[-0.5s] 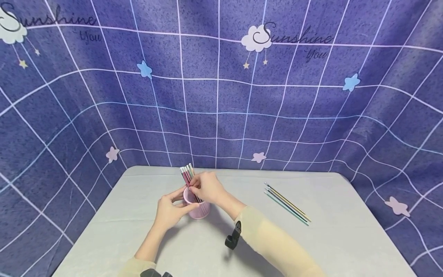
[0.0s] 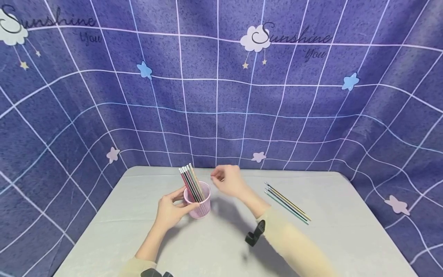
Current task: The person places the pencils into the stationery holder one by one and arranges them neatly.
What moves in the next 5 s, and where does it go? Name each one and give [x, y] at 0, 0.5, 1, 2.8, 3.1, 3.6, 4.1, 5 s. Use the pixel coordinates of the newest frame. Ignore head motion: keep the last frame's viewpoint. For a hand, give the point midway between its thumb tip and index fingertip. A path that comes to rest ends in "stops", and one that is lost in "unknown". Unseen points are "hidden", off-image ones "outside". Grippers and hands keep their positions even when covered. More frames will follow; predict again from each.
green pencil: [287, 208] [287, 208] [282, 205] [278, 195] [251, 167] [208, 164] [193, 181] [191, 184]
right hand: [208, 177] [258, 179] [278, 203] [271, 193] [246, 167] [205, 164] [189, 182] [196, 179]

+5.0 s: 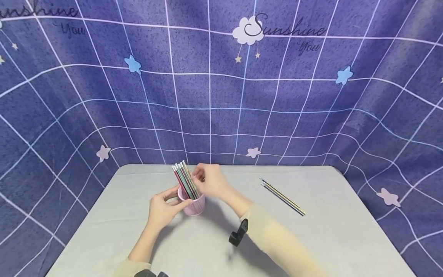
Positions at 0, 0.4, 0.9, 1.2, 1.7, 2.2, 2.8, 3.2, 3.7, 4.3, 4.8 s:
blue striped pencil: [283, 199] [283, 199] [283, 199] [283, 199] [283, 199] [275, 198] [277, 201] [271, 193] [233, 168] [195, 163] [188, 177]
right hand: [190, 177] [220, 165] [253, 163] [264, 171] [273, 186] [275, 196] [273, 200] [266, 191] [233, 166] [193, 162] [185, 176]

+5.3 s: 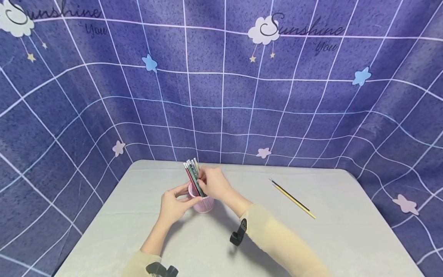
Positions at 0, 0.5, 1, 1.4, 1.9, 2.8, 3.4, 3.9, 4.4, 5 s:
yellow pencil: [293, 200] [293, 200] [293, 200] [293, 200] [293, 200] [288, 197] [281, 189] [244, 162] [213, 164] [201, 176]
right hand: [194, 180] [198, 177] [236, 161] [264, 162] [279, 175] [285, 197] [274, 185] [240, 162] [210, 161] [197, 175]

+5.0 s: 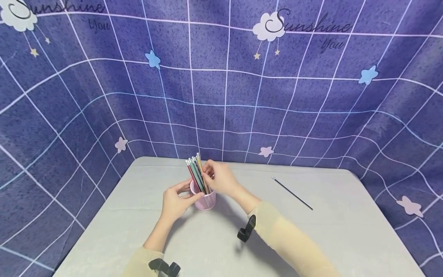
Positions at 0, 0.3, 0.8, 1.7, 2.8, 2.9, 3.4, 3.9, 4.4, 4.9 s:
dark navy pencil: [293, 193] [293, 193] [293, 193] [293, 193] [293, 193] [293, 195] [293, 196] [272, 172] [231, 156] [208, 169]
right hand: [199, 173] [197, 177] [197, 178] [253, 161] [286, 187] [286, 190] [285, 191] [263, 168] [225, 158] [205, 170]

